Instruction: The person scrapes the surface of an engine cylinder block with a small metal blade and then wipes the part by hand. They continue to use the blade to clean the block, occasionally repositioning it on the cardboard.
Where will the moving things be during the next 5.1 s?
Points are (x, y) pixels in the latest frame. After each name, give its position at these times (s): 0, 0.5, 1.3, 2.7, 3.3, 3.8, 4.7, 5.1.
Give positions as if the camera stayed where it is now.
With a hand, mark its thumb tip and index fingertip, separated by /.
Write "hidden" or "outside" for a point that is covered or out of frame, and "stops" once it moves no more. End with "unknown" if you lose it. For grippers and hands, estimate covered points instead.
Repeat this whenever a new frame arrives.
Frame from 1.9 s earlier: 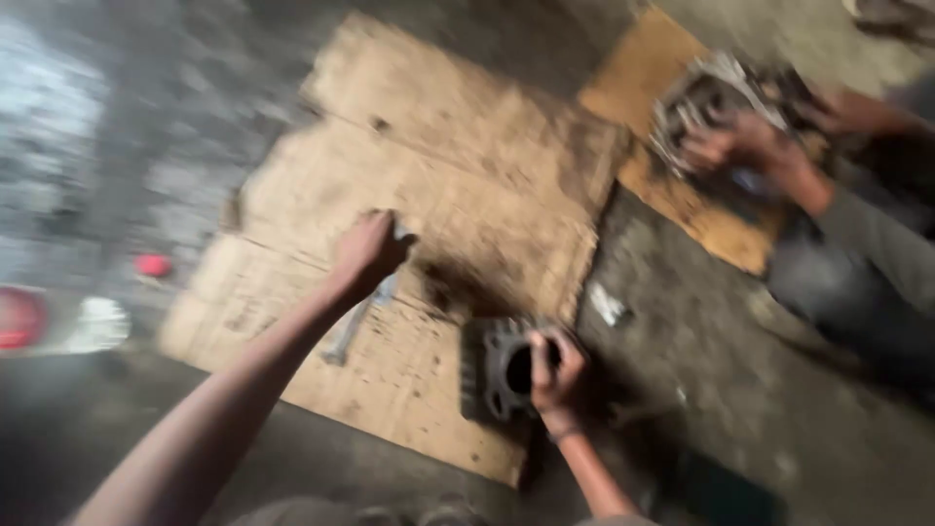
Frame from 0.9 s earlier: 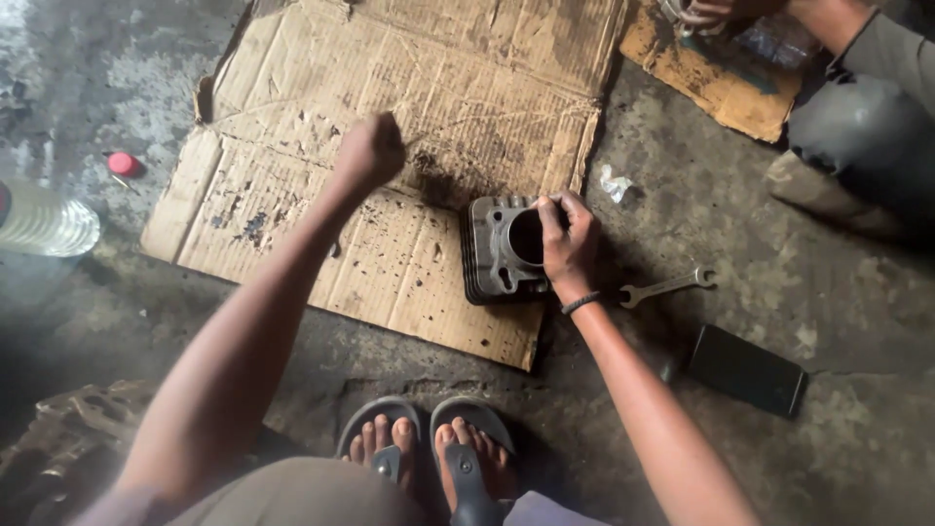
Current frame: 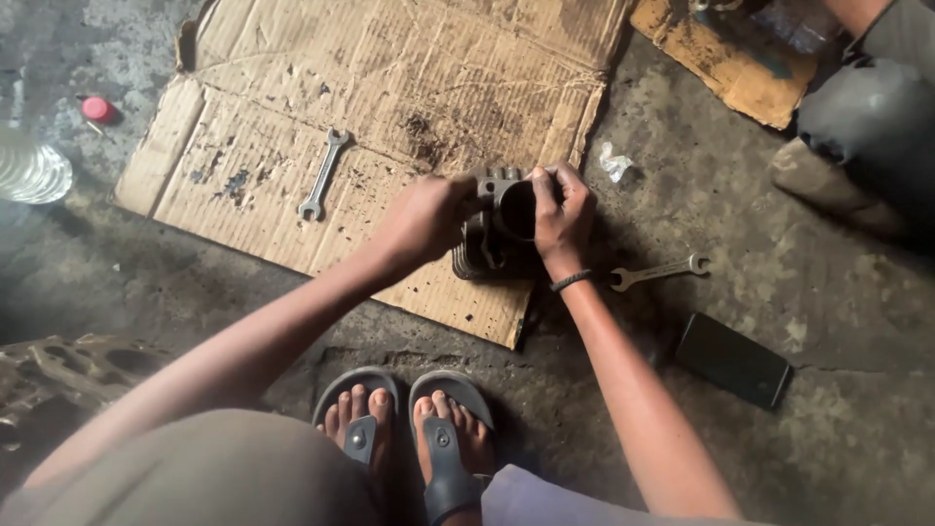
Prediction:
grey engine cylinder block: (507, 224) (505, 222) (515, 230) (493, 214) stops
small flat metal blade: (479, 203) (476, 211) (471, 224) (456, 242) (448, 221) (437, 212) (421, 226) (463, 248)
left hand: (487, 198)/(470, 201) (469, 216)/(463, 221) (476, 230)/(467, 238) (441, 255)/(454, 240) (426, 255)/(445, 221) (418, 241)/(435, 217) (430, 236)/(432, 225) (444, 259)/(453, 243)
right hand: (538, 168)/(537, 183) (537, 170)/(535, 185) (540, 284)/(565, 172) (485, 278)/(573, 198) (487, 287)/(544, 190) (477, 284)/(553, 194) (485, 283)/(555, 193) (507, 275)/(543, 193)

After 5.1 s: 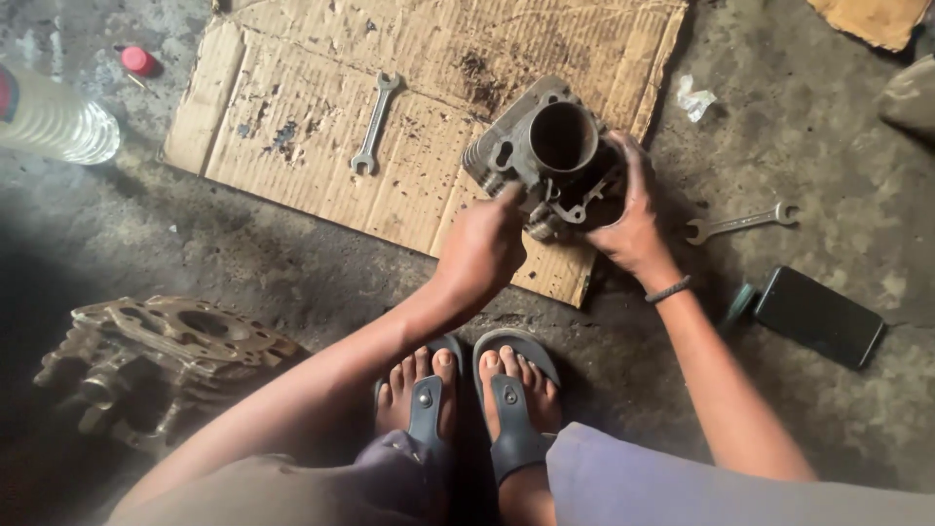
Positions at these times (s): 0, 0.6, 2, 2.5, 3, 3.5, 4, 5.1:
grey engine cylinder block: (546, 158) (523, 146) (528, 144) (524, 146) (523, 145) (524, 149) (523, 145) (505, 166)
small flat metal blade: (526, 197) (480, 171) (479, 147) (470, 149) (491, 192) (529, 254) (483, 173) (450, 208)
left hand: (504, 210)/(514, 192) (470, 172)/(475, 153) (484, 146)/(477, 145) (482, 153)/(466, 164) (501, 200)/(498, 201) (489, 248)/(503, 236) (471, 185)/(474, 176) (443, 229)/(459, 187)
right hand: (566, 228)/(613, 133) (503, 219)/(588, 149) (531, 221)/(598, 152) (532, 219)/(598, 155) (528, 231)/(602, 157) (543, 225)/(598, 154) (536, 217)/(597, 152) (500, 260)/(562, 218)

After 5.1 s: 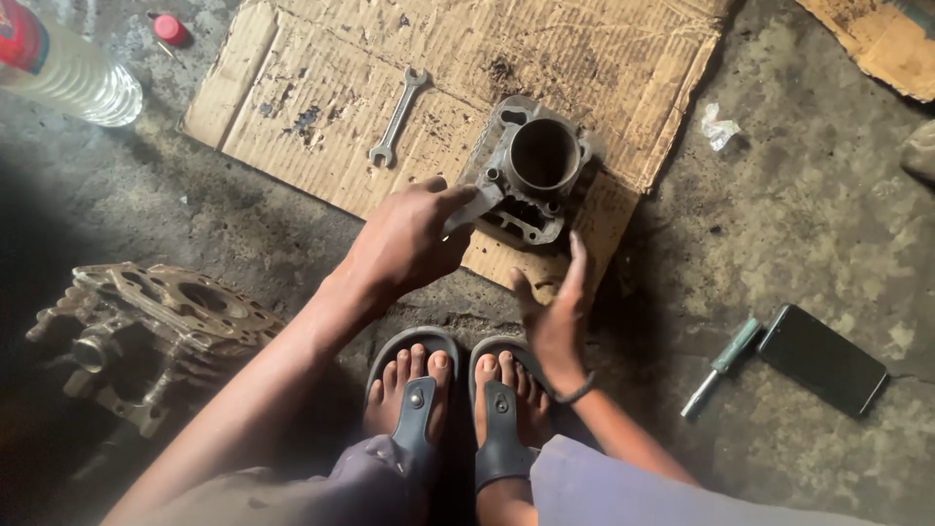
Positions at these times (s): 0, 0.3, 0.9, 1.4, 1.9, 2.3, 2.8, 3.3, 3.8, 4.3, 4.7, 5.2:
small flat metal blade: (473, 207) (480, 198) (481, 201) (483, 204) (487, 176) (497, 180) (494, 175) (485, 181) (494, 185) (498, 215) (529, 225) (495, 206)
left hand: (465, 227)/(485, 188) (467, 220)/(468, 208) (476, 211)/(475, 216) (482, 220)/(483, 191) (452, 205)/(481, 169) (476, 229)/(489, 179) (478, 198)/(486, 174) (474, 208)/(488, 180) (488, 216)/(505, 191) (491, 227)/(509, 196) (514, 236)/(518, 213) (505, 223)/(500, 201)
right hand: (515, 266)/(581, 230) (594, 174)/(618, 149) (535, 112)/(527, 125) (543, 109)/(532, 112) (541, 112)/(533, 123) (542, 112)/(536, 115) (539, 112)/(533, 114) (541, 112)/(536, 116) (550, 109)/(545, 111) (550, 108)/(545, 107) (548, 111)/(542, 111) (556, 112)/(549, 115)

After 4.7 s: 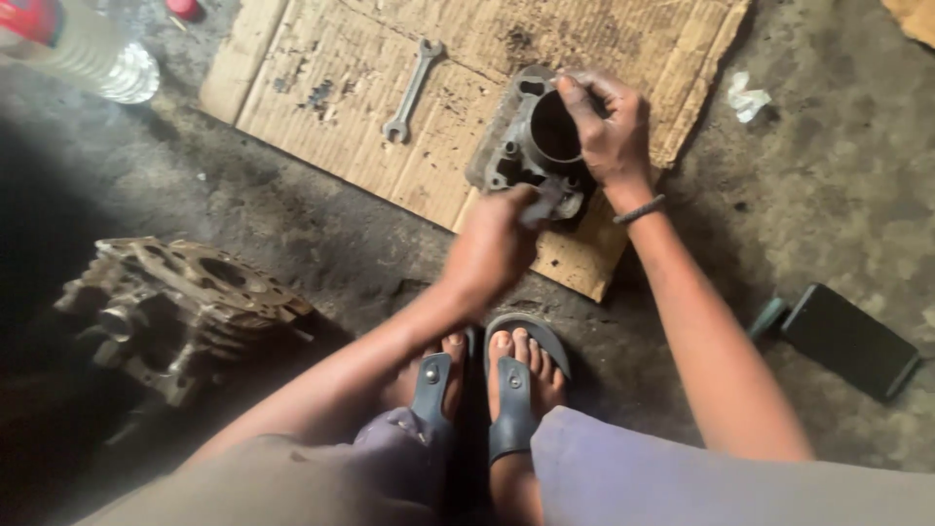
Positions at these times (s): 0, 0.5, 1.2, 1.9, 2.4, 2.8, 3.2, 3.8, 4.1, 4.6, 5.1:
small flat metal blade: (542, 203) (507, 183) (510, 184) (538, 198) (522, 208) (523, 180) (550, 192) (476, 128) (497, 128) (503, 136) (511, 143)
left hand: (527, 214)/(531, 190) (517, 201)/(512, 178) (519, 201)/(513, 179) (543, 210)/(534, 191) (526, 227)/(543, 211) (522, 195)/(528, 177) (539, 200)/(546, 179) (454, 143)/(471, 117) (505, 128)/(481, 118) (497, 125)/(491, 127) (497, 144)/(487, 138)
right hand: (562, 82)/(556, 83) (571, 83)/(564, 87) (566, 82)/(556, 87) (570, 82)/(561, 92) (574, 82)/(562, 92) (570, 82)/(560, 91) (571, 81)/(560, 89) (534, 194)/(572, 179) (560, 190)/(578, 177) (654, 137)/(660, 143) (662, 136)/(671, 125)

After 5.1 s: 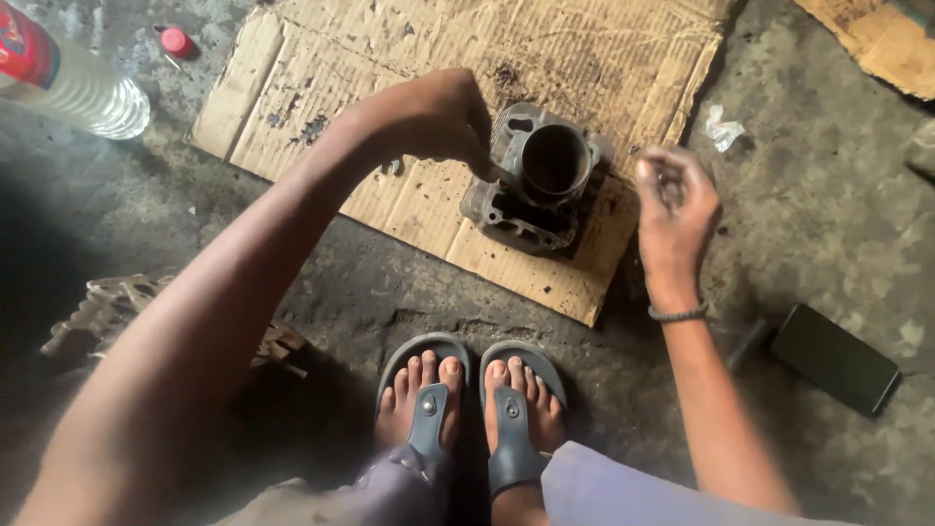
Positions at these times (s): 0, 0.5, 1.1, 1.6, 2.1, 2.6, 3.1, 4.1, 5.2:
grey engine cylinder block: (536, 178) (529, 182) (529, 181) (539, 181) (530, 180) (535, 179) (536, 177) (522, 180) (513, 156)
small flat metal blade: (501, 174) (485, 172) hidden hidden hidden hidden hidden (511, 232) (476, 191)
left hand: (488, 175)/(478, 169) (470, 153)/(459, 127) (487, 163)/(483, 141) (502, 180)/(497, 179) (478, 157)/(473, 160) (496, 180)/(497, 182) (511, 190)/(513, 197) (505, 240)/(493, 236) (467, 211)/(460, 205)
right hand: (643, 166)/(651, 156) (547, 157)/(551, 130) (556, 155)/(558, 130) (554, 156)/(559, 130) (556, 155)/(560, 130) (556, 156)/(559, 130) (558, 154)/(563, 127) (525, 262)/(572, 157) (535, 230)/(570, 109)

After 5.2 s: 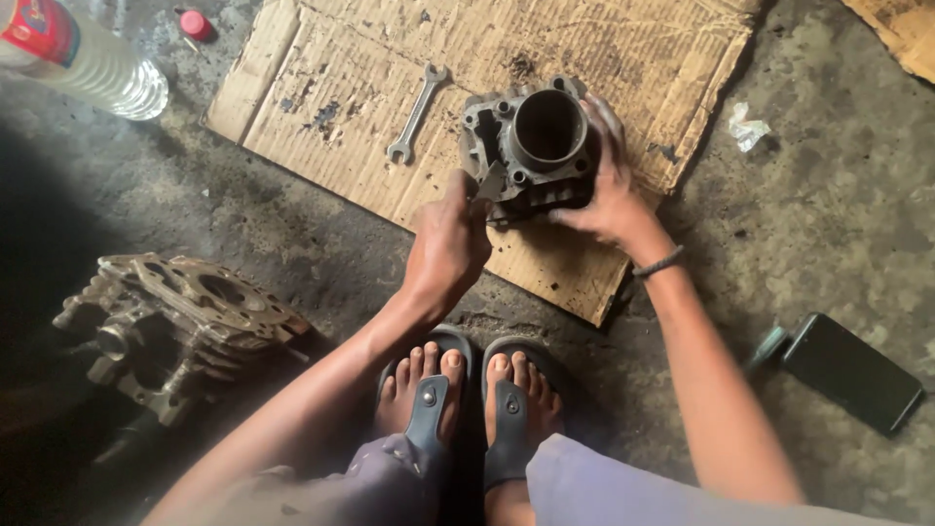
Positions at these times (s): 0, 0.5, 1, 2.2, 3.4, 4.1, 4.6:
grey engine cylinder block: (530, 150) (534, 149) (537, 149) (546, 146) (536, 147) (531, 150) (554, 142)
small flat metal blade: (489, 184) (495, 188) (525, 215) (492, 187) (529, 185) (518, 188) hidden
left hand: (480, 204)/(473, 197) (487, 203)/(483, 202) (520, 232)/(518, 220) (484, 215)/(490, 171) (506, 194)/(505, 195) (505, 210)/(512, 186) (495, 196)/(498, 188)
right hand: (549, 227)/(590, 104) (553, 215)/(589, 106) (559, 207)/(594, 105) (562, 118)/(561, 95) (518, 101)/(535, 72) (526, 98)/(543, 75) (544, 86)/(566, 73)

